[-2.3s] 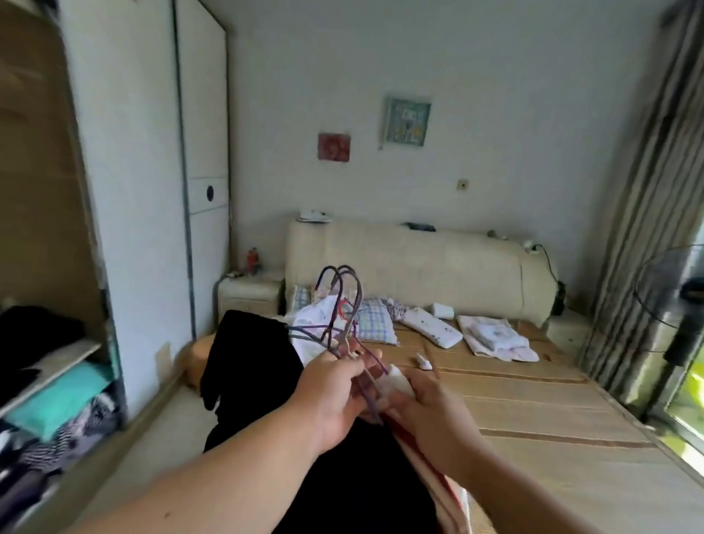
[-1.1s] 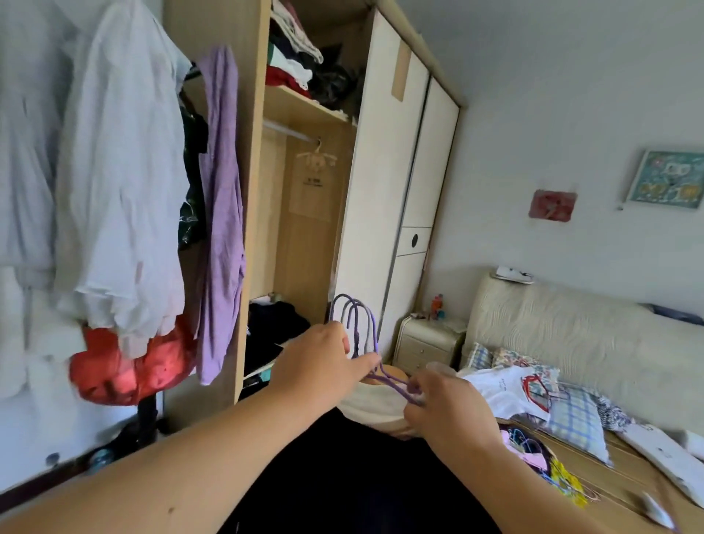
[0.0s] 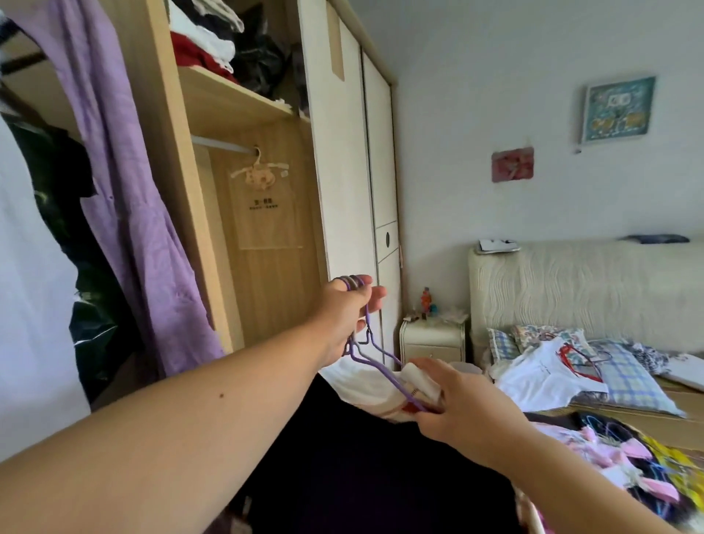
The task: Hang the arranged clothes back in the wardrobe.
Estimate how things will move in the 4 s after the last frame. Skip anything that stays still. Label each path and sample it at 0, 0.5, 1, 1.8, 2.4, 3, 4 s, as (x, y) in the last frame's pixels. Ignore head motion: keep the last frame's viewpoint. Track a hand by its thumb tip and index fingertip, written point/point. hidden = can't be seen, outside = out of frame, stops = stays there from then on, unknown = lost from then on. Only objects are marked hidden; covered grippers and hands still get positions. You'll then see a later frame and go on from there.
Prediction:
black T-shirt and striped tops on hangers: (380, 468) (359, 307) (314, 249) (273, 201) (261, 185) (252, 194) (249, 202)
left hand: (363, 287)/(372, 281) (341, 225)/(346, 224) (303, 181)/(308, 184) (258, 147)/(262, 152) (251, 133)/(247, 139) (250, 144)/(234, 143) (234, 149)/(224, 148)
right hand: (417, 414)/(404, 359) (380, 281)/(370, 258) (324, 229)/(323, 213) (278, 185)/(272, 172) (268, 163)/(263, 154) (265, 182)/(260, 174) (262, 187)/(266, 171)

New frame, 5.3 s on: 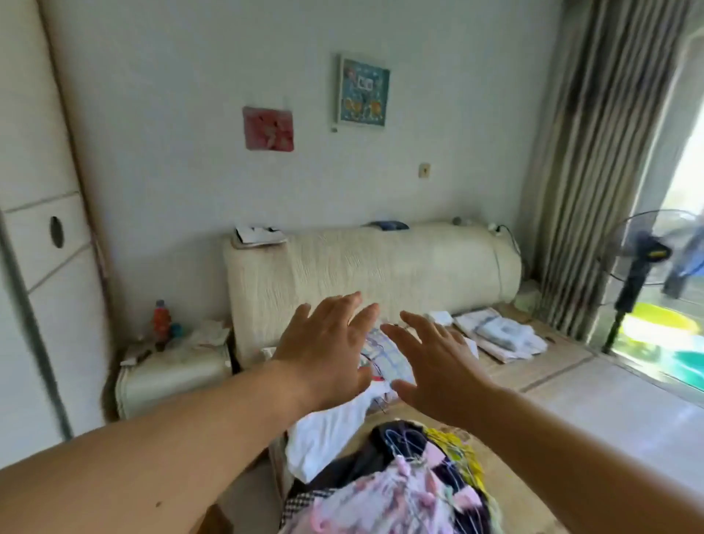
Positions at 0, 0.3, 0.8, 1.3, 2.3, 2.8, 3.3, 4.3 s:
magenta and white shirts on hangers: hidden outside outside outside outside outside outside (633, 377)
left hand: (374, 361)/(376, 293) (527, 472)/(524, 402) outside outside outside outside outside (592, 260)/(612, 265)
right hand: (385, 379)/(379, 317) (536, 484)/(525, 416) outside outside outside outside outside (639, 293)/(695, 282)

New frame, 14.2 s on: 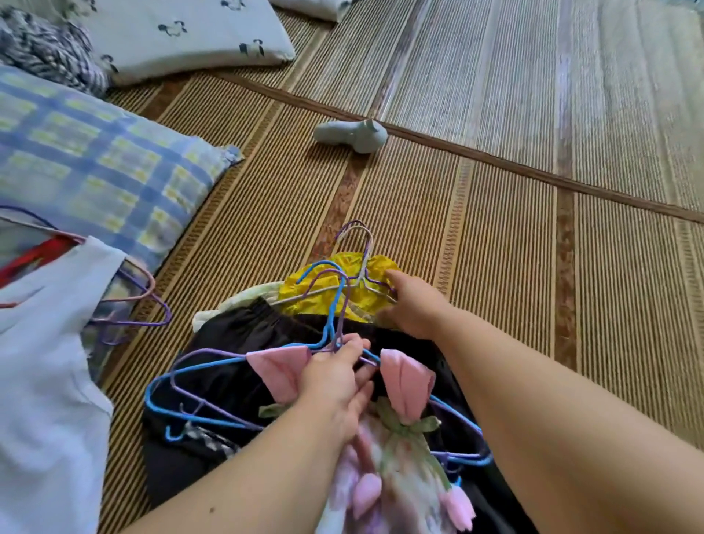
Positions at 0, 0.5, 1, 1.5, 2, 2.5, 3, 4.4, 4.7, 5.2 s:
pink floral dress on purple hanger: (385, 468) (394, 490) hidden hidden hidden hidden hidden hidden hidden hidden
checkered garment on blue hanger: (220, 424) (229, 399) outside hidden hidden hidden hidden hidden hidden hidden
black and yellow clothes on hangers: (330, 336) (364, 354) hidden hidden hidden hidden hidden hidden hidden hidden
left hand: (357, 341)/(362, 338) (368, 362)/(371, 349) unknown
right hand: (378, 310)/(385, 275) (402, 338)/(402, 342) unknown

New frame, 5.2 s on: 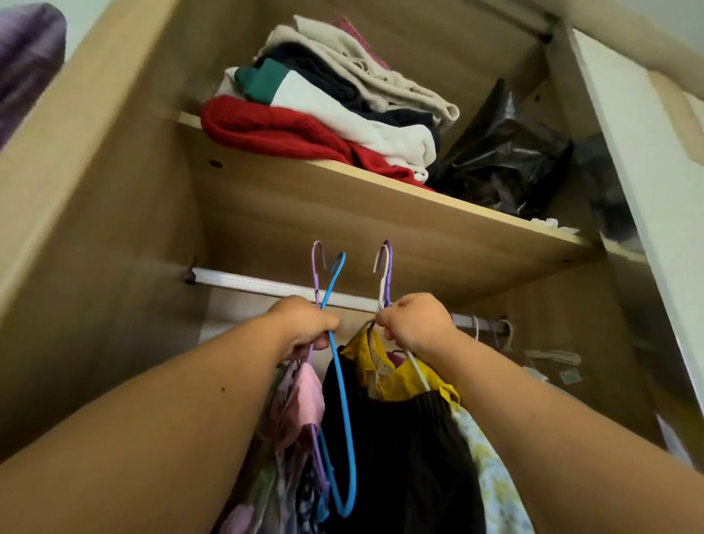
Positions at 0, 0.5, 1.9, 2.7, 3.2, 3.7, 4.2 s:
pink floral dress on purple hanger: (280, 451) (303, 398) (304, 417) (309, 427) (294, 439) (288, 456) (278, 473)
checkered garment on blue hanger: (324, 473) (340, 401) (345, 421) (348, 440) (345, 455) (342, 484) (346, 484)
black and yellow clothes on hangers: (412, 451) (393, 390) (412, 461) stops
left hand: (338, 326)/(332, 331) (349, 312)/(342, 315) (331, 320)/(328, 335) (330, 318)/(331, 326) (308, 321)/(311, 320) (308, 307)/(311, 307) (301, 331)/(304, 334)
right hand: (377, 316)/(380, 324) (363, 307)/(368, 318) (330, 327)/(332, 334) (344, 320)/(339, 319) (359, 311)/(356, 310) (346, 319)/(344, 320) (374, 328)/(368, 325)

